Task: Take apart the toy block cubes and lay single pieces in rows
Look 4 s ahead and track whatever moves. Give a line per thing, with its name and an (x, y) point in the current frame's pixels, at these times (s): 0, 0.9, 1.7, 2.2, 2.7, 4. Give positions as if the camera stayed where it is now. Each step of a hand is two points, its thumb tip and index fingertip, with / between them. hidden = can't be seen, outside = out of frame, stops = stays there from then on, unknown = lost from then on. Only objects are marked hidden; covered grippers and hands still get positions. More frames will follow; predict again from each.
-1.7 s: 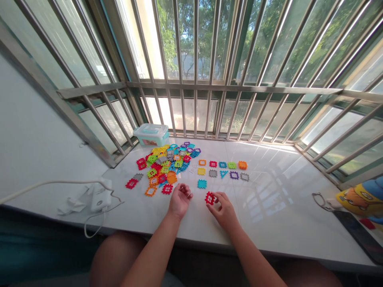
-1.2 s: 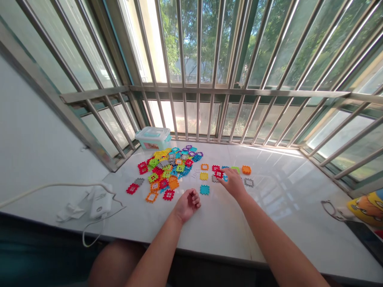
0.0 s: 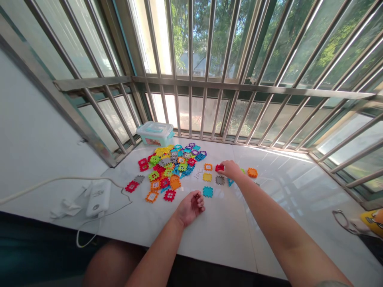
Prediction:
right hand: (219, 171)/(221, 167) (205, 173)/(208, 170) (203, 175)/(203, 177) (226, 192)/(226, 195) (225, 197)/(223, 195) (222, 198)/(223, 197)

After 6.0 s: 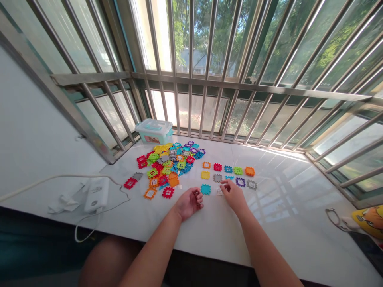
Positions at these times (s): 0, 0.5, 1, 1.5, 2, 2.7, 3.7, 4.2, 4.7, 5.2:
white square tile: hidden (233, 195) (231, 193) (220, 190) stops
blue triangle tile: hidden hidden hidden hidden hidden hidden hidden (174, 169) (211, 194) (211, 195)
left hand: (198, 189)/(198, 192) (199, 189)/(199, 191) (199, 189)/(199, 191) (198, 189)/(199, 191) (198, 189)/(199, 191) (199, 191)/(197, 195) (177, 174)/(173, 167) (175, 172)/(174, 164) (213, 194)/(207, 189) (217, 199)/(210, 191)
right hand: (221, 186)/(220, 184) (231, 198)/(228, 189) (229, 197)/(228, 192) (221, 195)/(219, 190) (220, 195)/(218, 194) (218, 199)/(222, 205) (218, 199)/(222, 205) (219, 198)/(222, 205) (213, 208)/(219, 189) (215, 207)/(216, 195)

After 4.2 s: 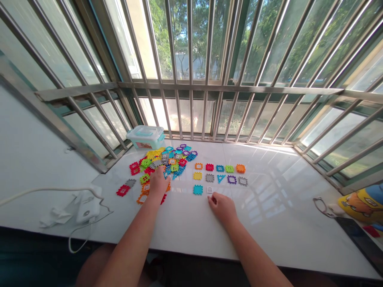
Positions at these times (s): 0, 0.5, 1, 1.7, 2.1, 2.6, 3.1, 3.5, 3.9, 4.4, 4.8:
blue triangle tile: (166, 173) (201, 193) (202, 195) (222, 177) stops
left hand: (167, 176)/(165, 168) (203, 194)/(198, 190) (207, 198)/(201, 191) (174, 218)/(171, 225) stops
right hand: (210, 198)/(214, 204) (204, 208)/(209, 188) (206, 206)/(207, 195) (221, 181)/(221, 172) (219, 183)/(220, 174) (217, 183)/(220, 175) (216, 182)/(220, 176) (218, 182)/(217, 174) (219, 181)/(216, 181) unknown

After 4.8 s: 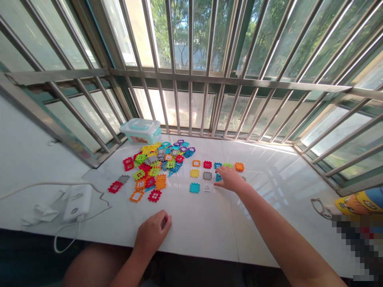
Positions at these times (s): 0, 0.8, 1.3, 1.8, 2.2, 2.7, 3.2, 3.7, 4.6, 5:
right hand: (216, 184)/(216, 174) (217, 184)/(215, 175) (218, 185)/(215, 175) (218, 186)/(215, 178) (223, 182)/(220, 178) stops

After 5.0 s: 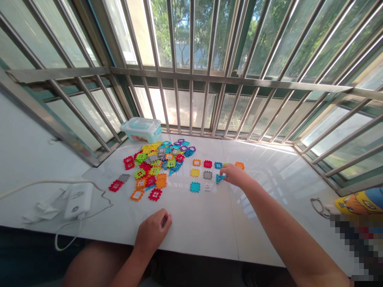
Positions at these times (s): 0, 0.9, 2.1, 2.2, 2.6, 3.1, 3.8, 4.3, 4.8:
blue triangle tile: hidden hidden hidden hidden hidden hidden (178, 192) (188, 207) (187, 206)
left hand: (167, 216)/(164, 223) (167, 216)/(164, 224) (167, 216)/(165, 222) (167, 216)/(165, 222) (168, 214)/(167, 220) (174, 177)/(173, 174) (178, 200)/(177, 197) (178, 227)/(179, 223) (168, 233)/(167, 240)
right hand: (225, 179)/(222, 177) (229, 176)/(228, 174) (217, 193)/(217, 185) (217, 193)/(217, 185) (217, 193)/(220, 200) (217, 193)/(219, 199) (217, 193)/(220, 199) (201, 210)/(204, 208) (188, 219)/(191, 203)

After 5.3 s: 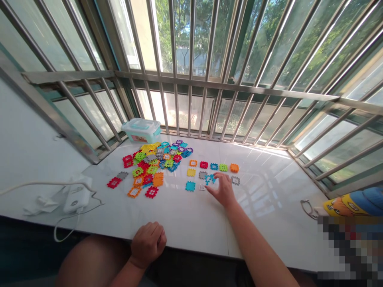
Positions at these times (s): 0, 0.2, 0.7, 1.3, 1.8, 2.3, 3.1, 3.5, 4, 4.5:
right hand: (207, 187)/(213, 180) (217, 180)/(222, 174) (215, 181)/(219, 174) (214, 181)/(218, 174) (214, 181)/(218, 175) (219, 180)/(216, 180) (220, 182)/(214, 180) (220, 182)/(215, 179) (221, 180)/(217, 178) (221, 187)/(222, 192)

